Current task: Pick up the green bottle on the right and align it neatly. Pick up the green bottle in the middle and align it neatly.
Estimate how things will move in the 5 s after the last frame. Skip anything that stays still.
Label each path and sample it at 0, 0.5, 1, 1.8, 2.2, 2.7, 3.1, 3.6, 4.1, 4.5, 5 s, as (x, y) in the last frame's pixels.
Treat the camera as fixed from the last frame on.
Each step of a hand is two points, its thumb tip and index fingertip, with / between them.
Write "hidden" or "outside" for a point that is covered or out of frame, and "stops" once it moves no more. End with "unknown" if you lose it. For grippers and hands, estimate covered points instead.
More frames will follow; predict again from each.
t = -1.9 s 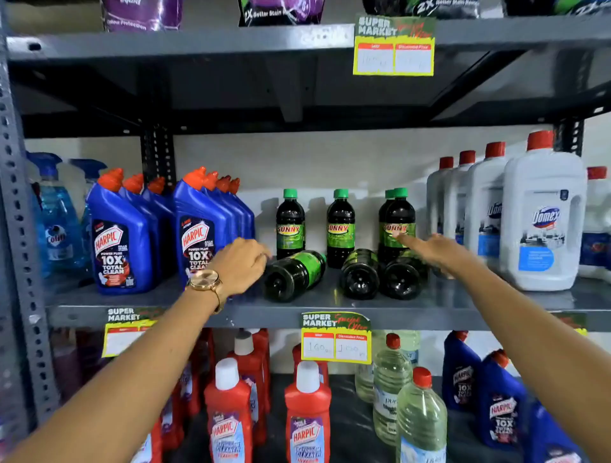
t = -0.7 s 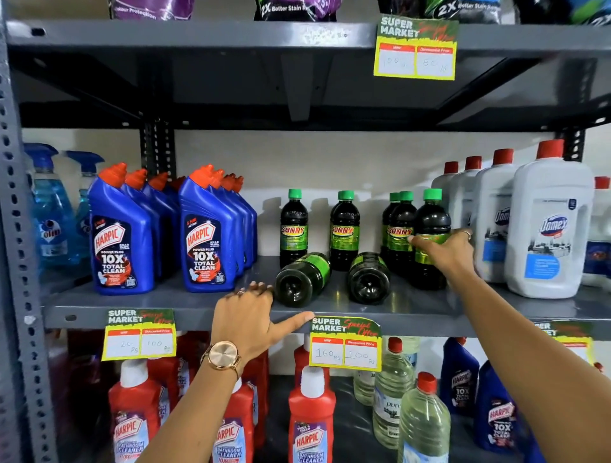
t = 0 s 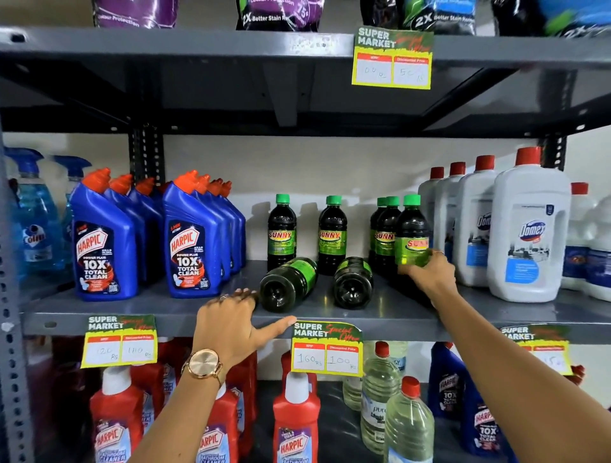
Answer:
dark Sunny bottle with green cap and label: (353, 282) (353, 282) (353, 282) (346, 250) (342, 243) stops
dark Sunny bottle with green cap and label: (288, 284) (288, 284) (288, 284) (288, 284) (288, 284) (288, 284) (288, 284) (288, 284) (288, 284) (287, 285) (284, 244)
right hand: (397, 268)/(418, 259) (392, 275)/(411, 264) (391, 254)/(428, 250) (331, 245)/(352, 264) (324, 261)/(353, 253) (328, 268)/(346, 258) (326, 276)/(348, 261) (319, 274)/(350, 261) (320, 273)/(362, 260) (276, 249)/(309, 286) (269, 237)/(295, 250)

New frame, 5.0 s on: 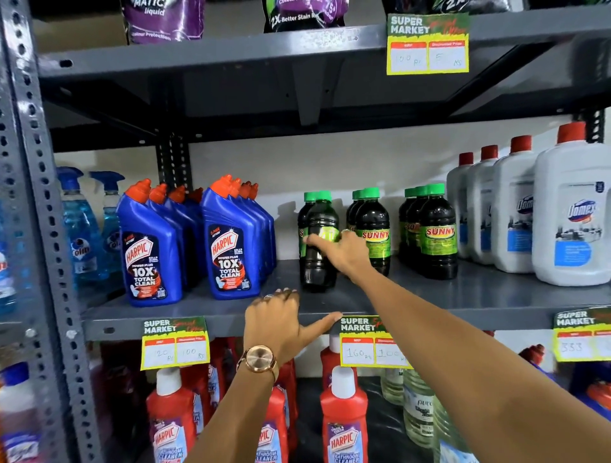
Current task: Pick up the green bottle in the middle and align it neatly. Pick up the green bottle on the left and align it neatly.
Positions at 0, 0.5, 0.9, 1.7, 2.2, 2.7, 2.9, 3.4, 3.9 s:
left hand: (338, 313)/(294, 313) (338, 311)/(295, 299) (338, 309)/(295, 311) (338, 309)/(295, 309) (331, 274)/(294, 243) (336, 280)/(308, 265) (336, 279)/(310, 265) (337, 280)/(307, 267) (333, 279)/(305, 266)
right hand: (305, 235)/(330, 246) (303, 259)/(320, 250) (306, 266)/(323, 253) (298, 274)/(328, 254) (354, 283)/(381, 279) (360, 277)/(376, 263) (356, 275)/(379, 264) stops

